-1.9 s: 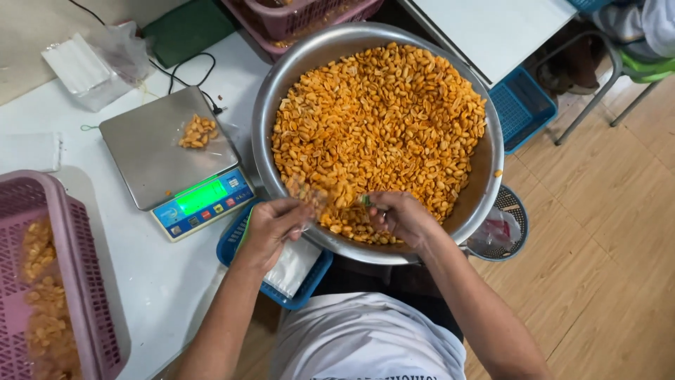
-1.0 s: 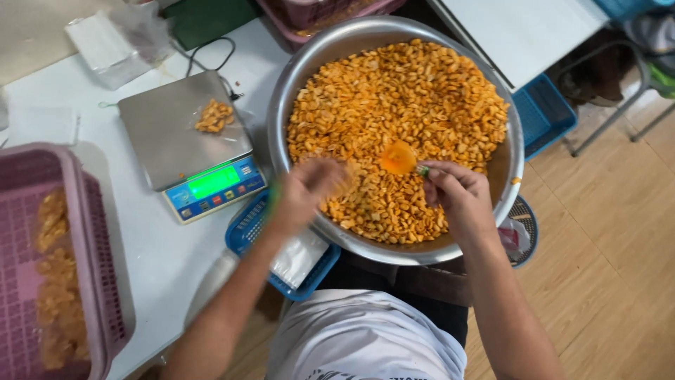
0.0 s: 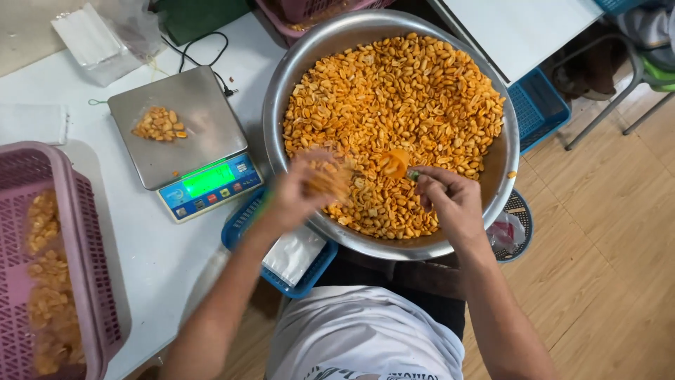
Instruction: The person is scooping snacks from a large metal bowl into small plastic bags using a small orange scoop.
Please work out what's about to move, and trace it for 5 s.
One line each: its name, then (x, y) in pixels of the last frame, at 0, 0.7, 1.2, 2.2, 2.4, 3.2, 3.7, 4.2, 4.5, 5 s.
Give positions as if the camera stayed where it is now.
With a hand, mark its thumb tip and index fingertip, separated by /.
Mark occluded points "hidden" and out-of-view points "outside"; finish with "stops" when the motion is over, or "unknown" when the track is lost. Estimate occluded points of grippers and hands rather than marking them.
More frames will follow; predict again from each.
small orange scoop: (398, 166) (392, 157) (416, 184) (363, 211) (357, 188) (408, 144) (356, 200) stops
small clear plastic snack bag: (327, 180) (358, 194) outside hidden hidden hidden hidden hidden hidden hidden
small clear plastic snack bag: (159, 125) (159, 125) (159, 125) (159, 125) (159, 125) (159, 125) (159, 125) (223, 162) (348, 204) (375, 195)
small clear plastic snack bag: hidden hidden hidden (272, 207) (311, 205) (363, 188) (219, 110) (213, 113) stops
left hand: (337, 201)/(328, 167) (363, 214)/(364, 172) outside (277, 214)/(281, 205) (310, 208)/(309, 204) (365, 184)/(365, 173) (213, 124)/(212, 116) (199, 150)/(207, 141) (338, 187)/(353, 178) (374, 177)/(387, 173)
right hand: (423, 180)/(413, 170) (421, 174)/(412, 162) (439, 199)/(430, 190) (382, 206)/(375, 206) (386, 192)/(376, 191) (422, 170)/(417, 159) (377, 218)/(369, 207) (379, 219)/(371, 207) (381, 218)/(376, 208) (381, 221)/(386, 225)

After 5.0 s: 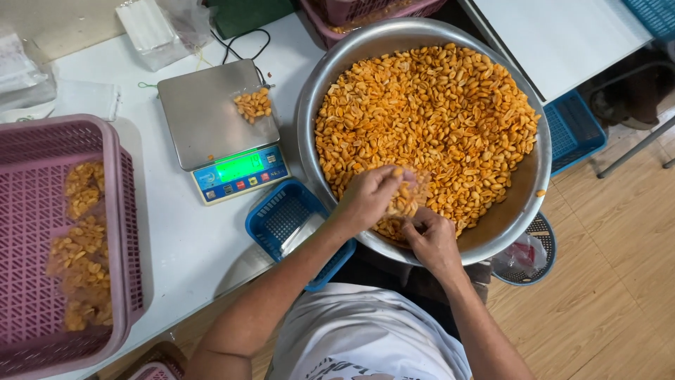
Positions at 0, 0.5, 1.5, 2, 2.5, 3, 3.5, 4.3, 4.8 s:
small orange scoop: (384, 204) (384, 203) (388, 216) (402, 169) (426, 158) (444, 151) (393, 202) (397, 179) (428, 182)
small clear plastic snack bag: (402, 196) (57, 153) hidden hidden hidden hidden hidden hidden hidden
small clear plastic snack bag: hidden hidden (289, 197) (359, 189) (393, 192) (380, 186) (197, 106) stops
left hand: (404, 178)/(417, 176) (69, 156)/(71, 157) (280, 208)/(289, 202) (364, 193)/(362, 184) (398, 202)/(405, 178) (372, 177)/(376, 168) (243, 117)/(249, 107) (144, 250)/(148, 253) (313, 239)/(300, 228)
right hand: (404, 224)/(408, 229) (402, 224)/(395, 211) (404, 214)/(395, 214) (430, 182)/(420, 173) (448, 183)/(441, 170) (464, 176)/(458, 162) (408, 223)/(401, 212) (410, 191)/(404, 189) (449, 199)/(441, 187)

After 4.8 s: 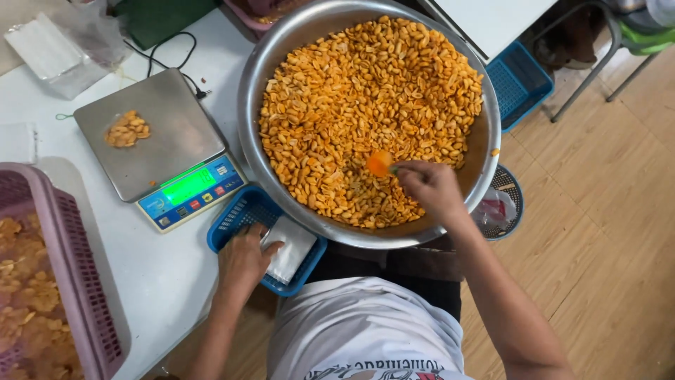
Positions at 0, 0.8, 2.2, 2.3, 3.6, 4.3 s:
small orange scoop: (382, 165) (419, 156) (341, 181) (345, 161) (360, 178) (365, 154)
small clear plastic snack bag: (128, 130) (128, 130) (128, 130) (128, 130) (128, 130) (292, 178)
small clear plastic snack bag: hidden (236, 221) (301, 178) (307, 176) (175, 108) (175, 110)
left hand: (280, 243)/(266, 235) (241, 228)/(248, 219) (313, 185)/(307, 180) (317, 186)/(311, 180) (188, 131)/(176, 116) (303, 202)/(285, 155)
right hand: (405, 178)/(396, 167) (453, 169)/(444, 162) (368, 183)/(359, 183) (376, 168)/(365, 167) (374, 196)/(369, 187) (395, 168)/(384, 156)

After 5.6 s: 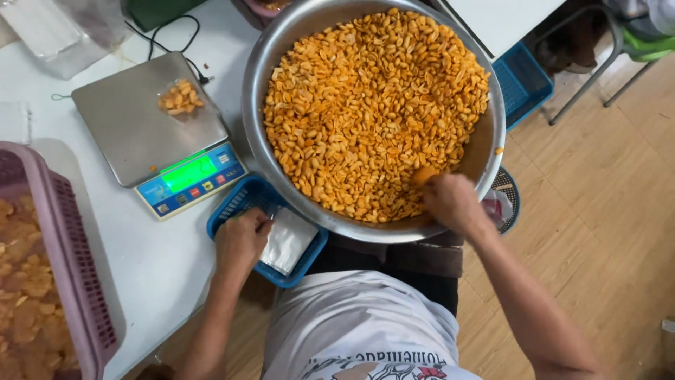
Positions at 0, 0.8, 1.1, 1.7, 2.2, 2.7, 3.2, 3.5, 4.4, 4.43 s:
small orange scoop: (425, 177) (355, 169) (371, 139) (393, 120) (384, 173) (382, 173) hidden hidden hidden hidden
small clear plastic snack bag: (180, 98) (180, 98) (180, 98) (180, 98) (180, 98) (217, 117) (370, 178) (378, 181) (386, 187) (385, 187)
small clear plastic snack bag: hidden (295, 169) (328, 174) (357, 177) (127, 98) (118, 108) stops
left hand: (273, 222)/(266, 221) (287, 180)/(291, 166) (330, 175)/(326, 168) (364, 173)/(366, 157) (125, 90)/(124, 89) (184, 96)/(191, 95) (360, 166)/(371, 150) (367, 179)/(376, 151) (377, 168)/(381, 162) (375, 166)/(381, 163)
right hand: (422, 191)/(427, 196) (386, 170)/(375, 172) (404, 145)/(392, 141) (406, 148)/(402, 137) (396, 190)/(394, 182) (395, 189)/(392, 180) (394, 193)/(396, 183) (395, 193)/(397, 186) (395, 198)/(402, 198) (394, 199)/(401, 198)

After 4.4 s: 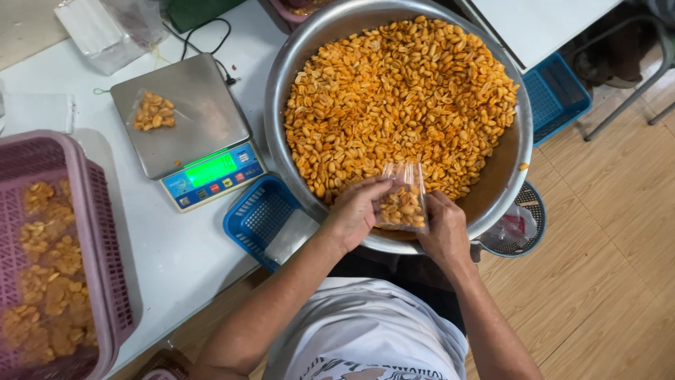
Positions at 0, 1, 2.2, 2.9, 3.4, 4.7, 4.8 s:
small orange scoop: hidden (464, 144) (368, 151) (412, 144) (390, 175) (410, 142) (393, 149)
small clear plastic snack bag: (154, 112) (154, 112) (154, 112) (154, 112) hidden (364, 193) (363, 187)
small clear plastic snack bag: hidden hidden (341, 177) (358, 170) (208, 95) stops
left hand: (393, 180)/(399, 177) (288, 230)/(269, 209) (346, 185)/(340, 173) (350, 159)/(353, 158) (183, 118)/(169, 100) (363, 208)/(371, 169) (363, 202)/(368, 163)
right hand: (410, 213)/(418, 212) (454, 164)/(460, 166) (399, 166)/(388, 157) (445, 157)/(433, 148) (418, 182)/(410, 178) (432, 163)/(429, 151) (420, 169)/(414, 156)

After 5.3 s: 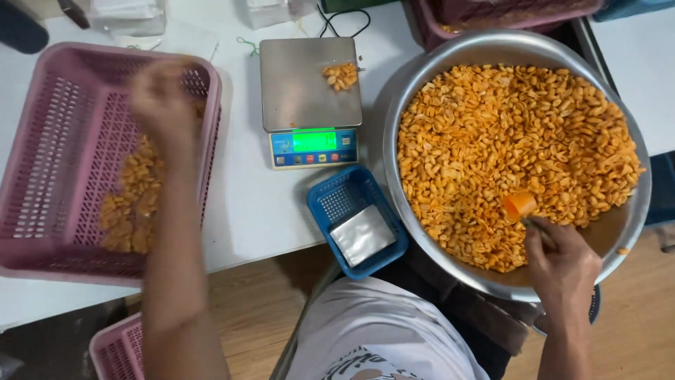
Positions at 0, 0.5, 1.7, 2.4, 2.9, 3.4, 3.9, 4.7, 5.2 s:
small orange scoop: (520, 207) (590, 229) (488, 178) (518, 188) (489, 203) (500, 217) (471, 217) (445, 196) (487, 169)
small clear plastic snack bag: hidden hidden (442, 203) (422, 132) (291, 69) (302, 72) stops
small clear plastic snack bag: hidden hidden hidden hidden hidden hidden hidden (398, 190) (456, 198)
left hand: (179, 75)/(182, 74) (361, 207)/(348, 187) (462, 214)/(460, 196) (430, 131)/(428, 123) (335, 93)/(339, 91) (130, 107)/(115, 128) (365, 219)/(355, 217) (406, 193)/(402, 188) (468, 200)/(468, 179)
right hand: (534, 232)/(532, 217) (572, 244)/(572, 252) (501, 208)/(500, 193) (546, 210)/(538, 198) (513, 224)/(504, 213) (527, 237)/(518, 228) (472, 236)/(468, 229) (469, 201)/(460, 199) (499, 199)/(497, 185)

